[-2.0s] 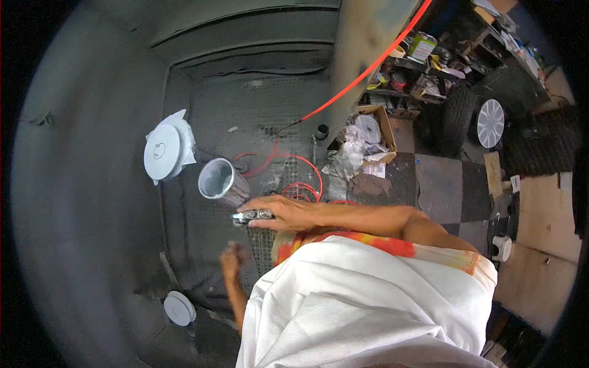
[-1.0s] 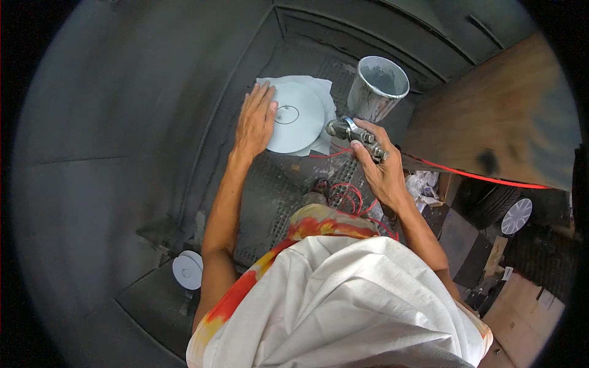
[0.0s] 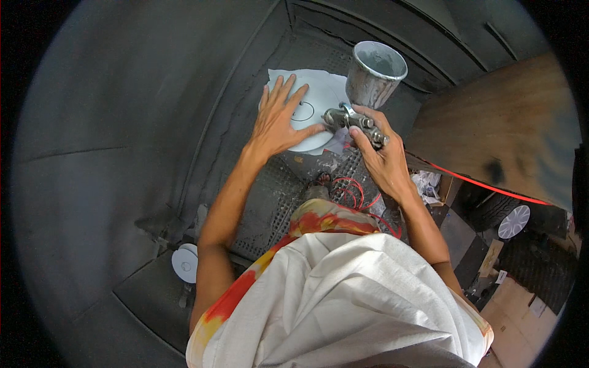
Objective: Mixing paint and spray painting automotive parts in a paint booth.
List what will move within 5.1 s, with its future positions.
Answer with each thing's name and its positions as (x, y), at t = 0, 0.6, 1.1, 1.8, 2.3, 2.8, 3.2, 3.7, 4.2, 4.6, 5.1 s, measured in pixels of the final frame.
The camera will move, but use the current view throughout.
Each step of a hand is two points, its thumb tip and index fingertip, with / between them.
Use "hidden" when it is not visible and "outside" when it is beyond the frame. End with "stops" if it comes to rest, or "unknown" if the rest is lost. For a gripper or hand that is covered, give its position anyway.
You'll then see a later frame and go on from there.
metal spray gun with paint cup: (357, 112) (353, 111) (354, 117) (340, 64) (346, 47) (378, 120) (368, 119) (372, 114) (436, 139) (499, 125) (491, 130)
round wheel center cap: (305, 113) (299, 105) (297, 102) (246, 53) (273, 71) (296, 92) (301, 94) (309, 98) (305, 99) (304, 97) (320, 90)
paper-covered turntable stand: (313, 123) (313, 123) (313, 123) (313, 123) (313, 123) (313, 123) (313, 123) (313, 123) (313, 123) (308, 121) (324, 115)
left hand: (312, 115)/(305, 87) (310, 107)/(307, 78) (306, 136)/(305, 77) (206, 43)/(239, 33) (228, 56)/(268, 45) (307, 122)/(303, 69) (321, 113)/(304, 66) (321, 112)/(297, 71) (265, 104)/(242, 88) (254, 115)/(262, 113) (335, 161)/(343, 151)
right hand: (355, 132)/(356, 113) (352, 131)/(353, 112) (352, 133)/(354, 115) (333, 85)/(336, 65) (337, 69)/(341, 48) (374, 138)/(377, 117) (365, 138)/(367, 117) (368, 136)/(369, 115) (432, 157)/(433, 136) (497, 145)/(495, 130) (488, 146)/(488, 132)

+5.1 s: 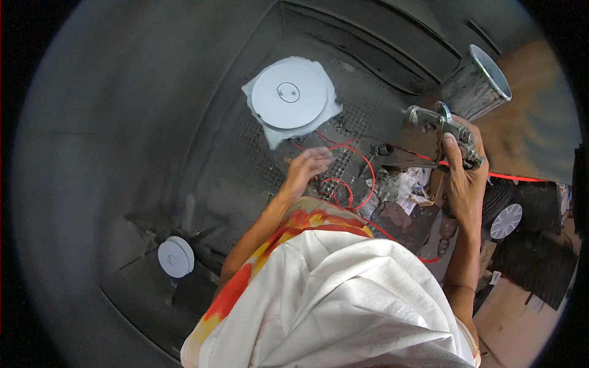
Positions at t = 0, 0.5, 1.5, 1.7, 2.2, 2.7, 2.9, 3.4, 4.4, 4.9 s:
metal spray gun with paint cup: (451, 121) (434, 120) (450, 123) (446, 122) (438, 138) (451, 121) (426, 132) (433, 99) (399, 99) (428, 91)
round wheel center cap: (289, 94) (302, 70) (292, 81) (287, 82) stops
paper-covered turntable stand: (293, 116) (302, 90) (294, 105) stops
left hand: (311, 159)/(320, 149) (313, 186)/(315, 186) (272, 131)/(282, 126) (297, 151)/(306, 144) (304, 171)/(311, 166) (302, 173)/(310, 170) (304, 173)/(311, 170) (274, 149)/(282, 147) (300, 150)/(309, 142) (282, 152)/(289, 145)
right hand: (448, 138)/(449, 124) (441, 137)/(438, 121) (452, 142)/(452, 126) (446, 139)/(448, 122) (438, 162)/(438, 143) (455, 140)/(455, 125) (431, 151)/(432, 131) (431, 119)/(433, 103) (403, 116)/(405, 102) (431, 111)/(429, 100)

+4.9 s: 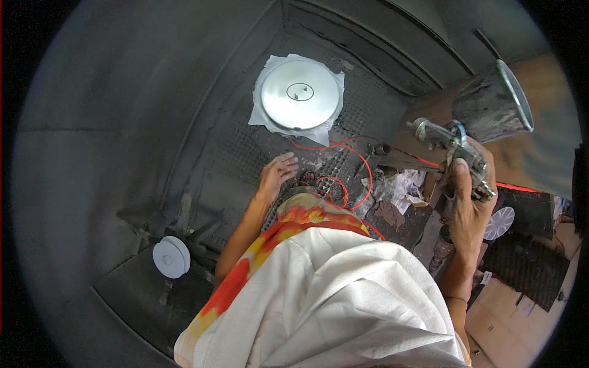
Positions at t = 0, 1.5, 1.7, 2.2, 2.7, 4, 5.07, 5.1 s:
metal spray gun with paint cup: (459, 140) (443, 170) (466, 167) (421, 211) (461, 181) (464, 180) (433, 174) (439, 171)
round wheel center cap: (300, 94) (300, 94) (300, 94) (300, 94) (297, 101) (301, 97) (290, 102) (291, 100)
paper-covered turntable stand: (298, 114) (298, 114) (298, 114) (298, 114) (294, 121) (299, 121) (289, 122) (290, 121)
left hand: (285, 163)/(292, 155) (302, 184)/(311, 178) (301, 184)/(310, 178) (305, 170)/(318, 170) (289, 151)/(308, 141) (270, 152)/(287, 145) (223, 139)/(241, 128) (229, 142)/(246, 132)
right hand: (460, 163)/(457, 146) (440, 194)/(445, 172) (459, 188)/(465, 170) (416, 230)/(422, 205) (455, 201)/(458, 182) (456, 197)/(461, 180) (420, 191)/(427, 175) (426, 186)/(433, 169)

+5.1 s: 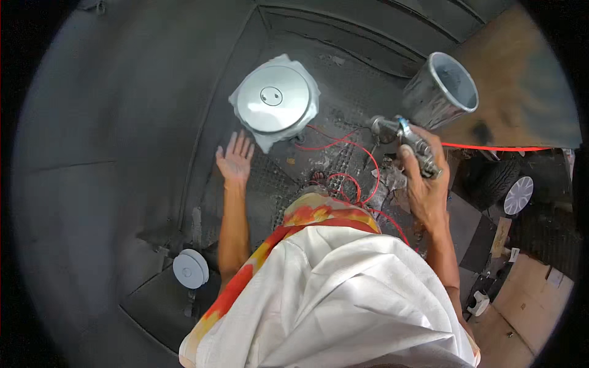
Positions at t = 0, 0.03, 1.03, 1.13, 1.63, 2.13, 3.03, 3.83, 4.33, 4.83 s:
metal spray gun with paint cup: (412, 132) (417, 126) (421, 129) (405, 148) (435, 120) (446, 127) (412, 164) (406, 162) (432, 140) (435, 122)
left hand: (216, 143)/(233, 132) (222, 146)/(238, 135) (249, 147)/(270, 136) (241, 145)/(261, 136) (241, 147)/(260, 136) (250, 142)/(271, 137) (276, 155)/(297, 151) unknown
right hand: (401, 153)/(406, 135) (406, 145)/(411, 127) (417, 151)/(420, 132) (402, 168)/(405, 147) (429, 144)/(432, 123) (442, 150)/(444, 127) (411, 185)/(413, 159) (402, 184)/(406, 159) (423, 164)/(430, 142) (432, 146)/(435, 124)

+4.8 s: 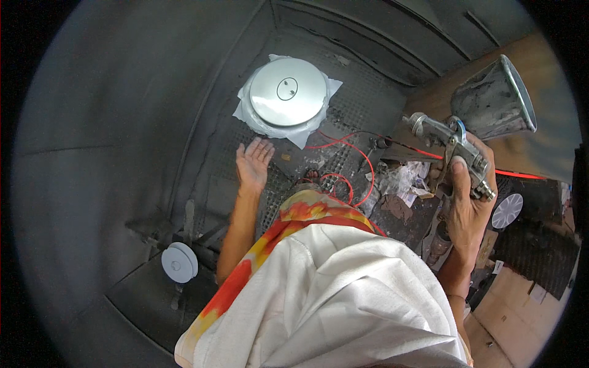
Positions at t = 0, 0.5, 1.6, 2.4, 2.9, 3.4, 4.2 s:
metal spray gun with paint cup: (459, 137) (426, 153) (461, 145) (431, 166) (457, 152) (416, 185) (441, 163)
left hand: (241, 143)/(261, 138) (268, 146)/(290, 145) (280, 147)/(303, 140) (246, 149)/(266, 145) (274, 157)/(296, 157) (287, 157)/(311, 158) (257, 143)/(281, 136)
right hand: (455, 158)/(458, 139) (425, 174)/(427, 151) (457, 166)/(461, 147) (428, 190)/(432, 166) (447, 175)/(453, 154) (413, 206)/(417, 181) (440, 183)/(444, 162)

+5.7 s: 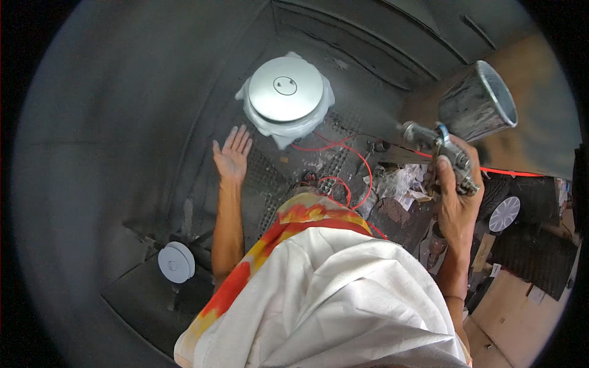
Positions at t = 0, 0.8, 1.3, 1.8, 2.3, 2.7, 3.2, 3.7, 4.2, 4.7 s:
metal spray gun with paint cup: (446, 139) (456, 147) (414, 152) (410, 159) (423, 151) (450, 132) (405, 160) (439, 113) (421, 155) (446, 114)
round wheel center cap: (285, 88) (283, 97) (280, 98) (286, 94) (277, 97) (277, 97) (277, 97) (280, 98) (292, 96) (288, 86)
left hand: (215, 140)/(239, 129) (258, 151)/(284, 146) (264, 148)/(293, 141) (212, 154)/(237, 140) (244, 172)/(268, 167) (249, 167)/(272, 164) (257, 170)/(279, 168) (220, 98)/(239, 92) (265, 166)/(296, 159) (271, 163)/(300, 161)
right hand: (442, 160)/(445, 143) (451, 167)/(454, 147) (413, 174)/(417, 152) (410, 178)/(411, 155) (422, 173)/(424, 151) (447, 154)/(450, 136) (405, 183)/(407, 155) (430, 131)/(431, 115) (415, 175)/(417, 157) (442, 144)/(446, 121)

